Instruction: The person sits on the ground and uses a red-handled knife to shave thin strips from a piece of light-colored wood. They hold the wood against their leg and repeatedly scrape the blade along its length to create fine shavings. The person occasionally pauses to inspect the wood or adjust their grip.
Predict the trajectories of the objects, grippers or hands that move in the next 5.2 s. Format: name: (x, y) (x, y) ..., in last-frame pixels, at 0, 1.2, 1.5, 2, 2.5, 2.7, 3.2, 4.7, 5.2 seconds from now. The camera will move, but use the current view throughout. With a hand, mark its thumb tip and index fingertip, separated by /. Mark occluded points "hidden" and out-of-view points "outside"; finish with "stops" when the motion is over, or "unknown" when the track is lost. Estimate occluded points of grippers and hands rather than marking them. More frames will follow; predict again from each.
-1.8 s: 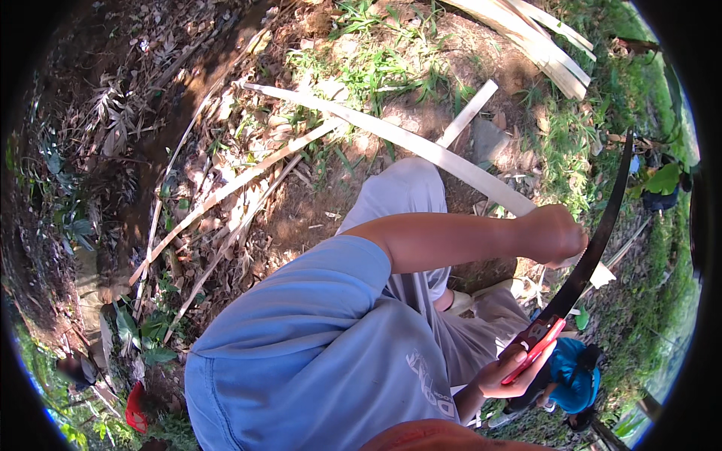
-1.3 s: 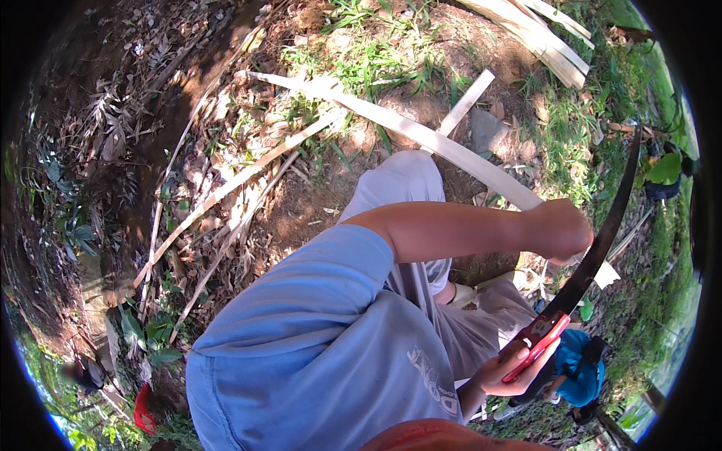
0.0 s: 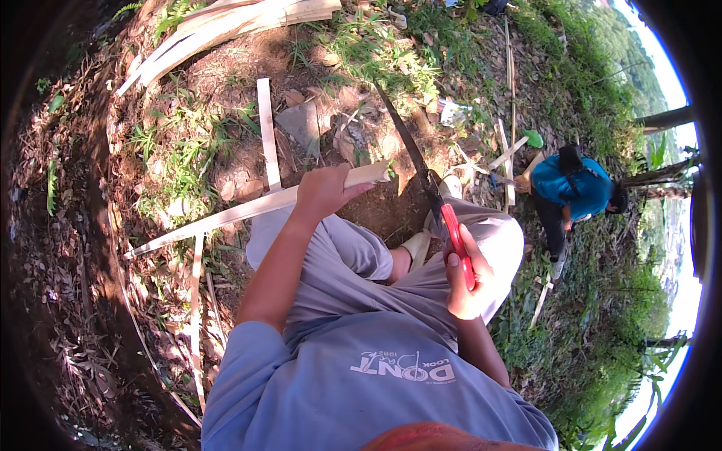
red-handled saw with curved blade: (426, 180) (438, 139) (418, 139) (414, 143) (448, 132) (519, 153) (559, 204) (498, 150) (496, 155)
long pale wood strip: (257, 206) (270, 199) (256, 207) (260, 202) (284, 223) (327, 221) (368, 214) (352, 228) (345, 230)
left hand: (368, 186)/(341, 180) (402, 159)/(385, 154) (374, 166)/(360, 163) (386, 170)/(357, 165) (417, 190)/(392, 183) (457, 190)/(457, 176) (488, 192)/(457, 187) (472, 196)/(457, 179) (473, 196)/(452, 184)
right hand: (452, 255)/(461, 228) (454, 195)/(464, 172) (436, 188)/(443, 166) (440, 190)/(446, 170) (481, 198)/(486, 176) (532, 231)/(543, 207) (552, 273)/(567, 254) (519, 196)/(518, 179) (516, 202)/(517, 182)

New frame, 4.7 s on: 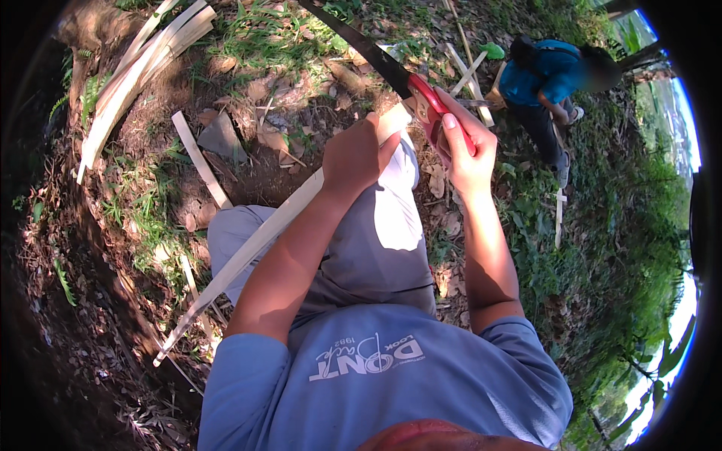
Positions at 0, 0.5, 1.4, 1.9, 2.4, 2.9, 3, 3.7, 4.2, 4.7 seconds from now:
red-handled saw with curved blade: (395, 74) (390, 80) (435, 126) (440, 136) (394, 88) (417, 114) (431, 128) (410, 80) (388, 71) (392, 72)
left hand: (398, 137)/(376, 125) (401, 136)/(374, 133) (398, 135)/(373, 133) (399, 138)/(373, 132) (399, 135)/(371, 134) (399, 135)/(372, 134) (398, 134)/(372, 133) (397, 140)/(373, 131) (384, 143)/(370, 133) (387, 138)/(372, 132)
right hand: (444, 117)/(440, 97) (439, 126)/(436, 101) (491, 188)/(487, 159) (501, 205)/(499, 174) (439, 121)/(436, 98) (473, 172)/(469, 145) (485, 190)/(482, 161) (444, 144)/(458, 111) (437, 115)/(435, 90) (439, 118)/(439, 92)

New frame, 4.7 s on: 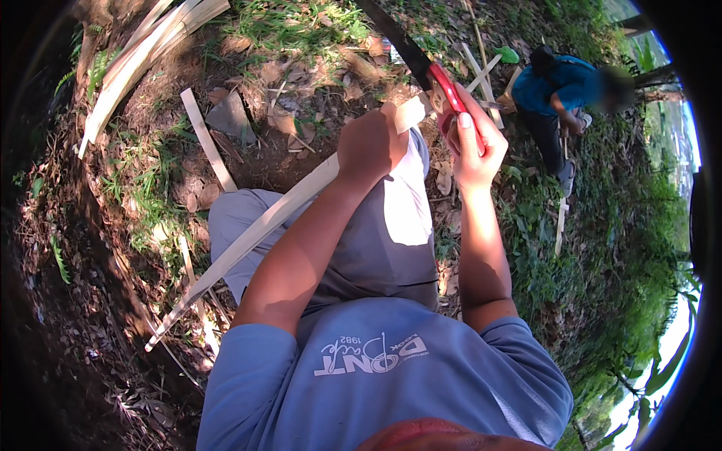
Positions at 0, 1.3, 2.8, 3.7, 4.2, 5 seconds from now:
red-handled saw with curved blade: (416, 62) (431, 81) (440, 94) (399, 76) (429, 58) (327, 32)
long pale wood strip: (281, 210) (284, 209) (250, 179) (249, 183) (247, 190) (249, 196)
left hand: (403, 129)/(388, 121) (406, 135)/(393, 125) (350, 94)/(330, 92) (358, 95)/(351, 86) (359, 99)/(354, 96) (364, 99)/(358, 104)
right hand: (461, 112)/(461, 86) (477, 144)/(475, 117) (485, 196)/(496, 157) (457, 180)/(479, 131) (483, 146)/(493, 107) (378, 71)/(381, 46)

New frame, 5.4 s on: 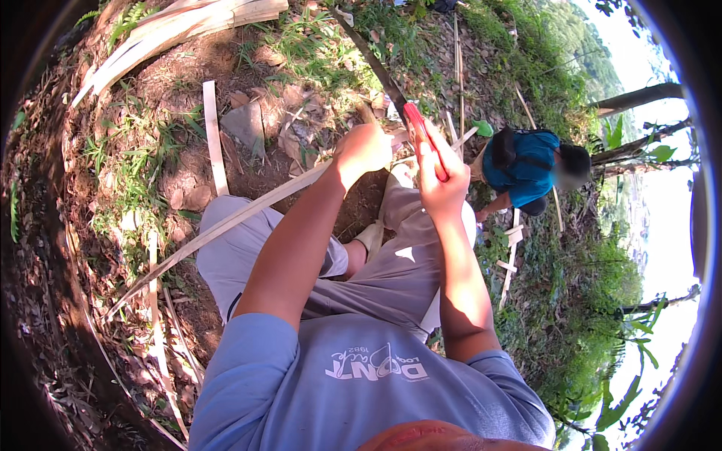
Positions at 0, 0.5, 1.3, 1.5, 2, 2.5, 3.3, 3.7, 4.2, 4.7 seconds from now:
red-handled saw with curved blade: (396, 95) (433, 167) (416, 101) (403, 100) (400, 107) (461, 214) (448, 216) (405, 119) (443, 209) (390, 104)
long pale wood strip: (253, 209) (253, 201) (260, 204) (260, 204) (260, 202) (263, 196) (257, 194) (251, 197) (248, 200) (245, 200)
left hand: (383, 152)/(376, 153) (387, 138)/(378, 139) (384, 143)/(385, 143) (382, 142)/(375, 145) (380, 142)/(374, 144) (376, 140)/(368, 138) (361, 146)/(362, 148) (370, 144)/(366, 146) (379, 133)/(360, 140) (374, 142)/(365, 142)
right hand: (424, 149)/(430, 125) (471, 241)/(477, 218) (446, 160)/(452, 139) (432, 150)/(437, 130) (428, 163)/(431, 141) (494, 288)/(500, 259) (476, 285)/(482, 259) (432, 182)/(441, 157) (468, 275)/(476, 251) (416, 163)/(424, 139)

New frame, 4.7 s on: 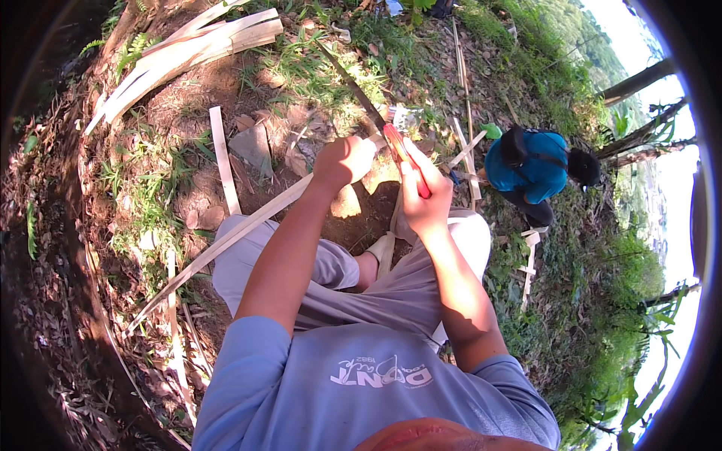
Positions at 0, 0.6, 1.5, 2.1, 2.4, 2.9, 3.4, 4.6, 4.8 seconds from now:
red-handled saw with curved blade: (377, 117) (442, 234) (370, 228) (346, 209) (345, 198) (328, 189) (352, 188) (486, 167) (410, 155)
long pale wood strip: (254, 220) (256, 218) (221, 236) (215, 251) (217, 262) (204, 270) (209, 269) (285, 227) (248, 232)
left hand: (372, 155)/(364, 156) (361, 151)/(348, 153) (325, 157)/(308, 168) (316, 154)/(300, 168) (323, 176)/(311, 184) (329, 192)/(323, 191) (344, 186)/(341, 183) (435, 152)/(423, 155) (378, 158)/(369, 155)
right hand: (409, 172)/(414, 147) (476, 307)/(483, 284) (402, 332)/(410, 281) (394, 286)/(392, 252) (389, 264)/(384, 230) (381, 249)/(380, 219) (404, 254)/(402, 225) (492, 248)/(509, 215) (439, 241)/(450, 205)

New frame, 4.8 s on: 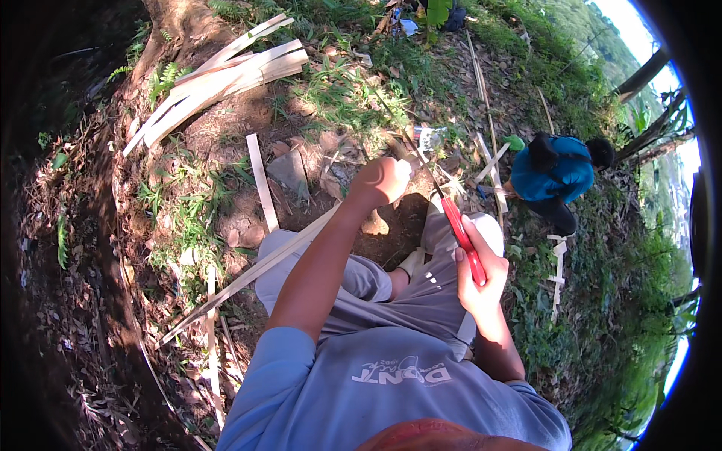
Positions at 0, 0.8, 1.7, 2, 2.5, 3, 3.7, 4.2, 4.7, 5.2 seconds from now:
red-handled saw with curved blade: (431, 176) (382, 201) (416, 195) (450, 203) (460, 195) (466, 226) (559, 235) (550, 290) (525, 207) (473, 149)
long pale wood strip: (289, 247) (263, 256) (285, 240) (285, 207) (253, 246) (246, 241) (253, 222) stops
left hand: (406, 178)/(398, 176) (323, 212)/(312, 200) (264, 274)/(247, 268) (301, 211)/(279, 211) (273, 184)/(261, 194) (254, 225)/(241, 234) (299, 204)/(285, 184) (316, 190)/(306, 161) (289, 164)/(272, 154) (301, 171)/(285, 160)
right hand: (460, 250)/(467, 217) (409, 255)/(410, 225) (436, 254)/(441, 222) (467, 276)/(480, 248) (494, 275)/(501, 250) (485, 293)/(497, 273) (566, 307)/(580, 286) (571, 304)/(571, 298) (539, 197)/(535, 200) (484, 146)/(483, 148)

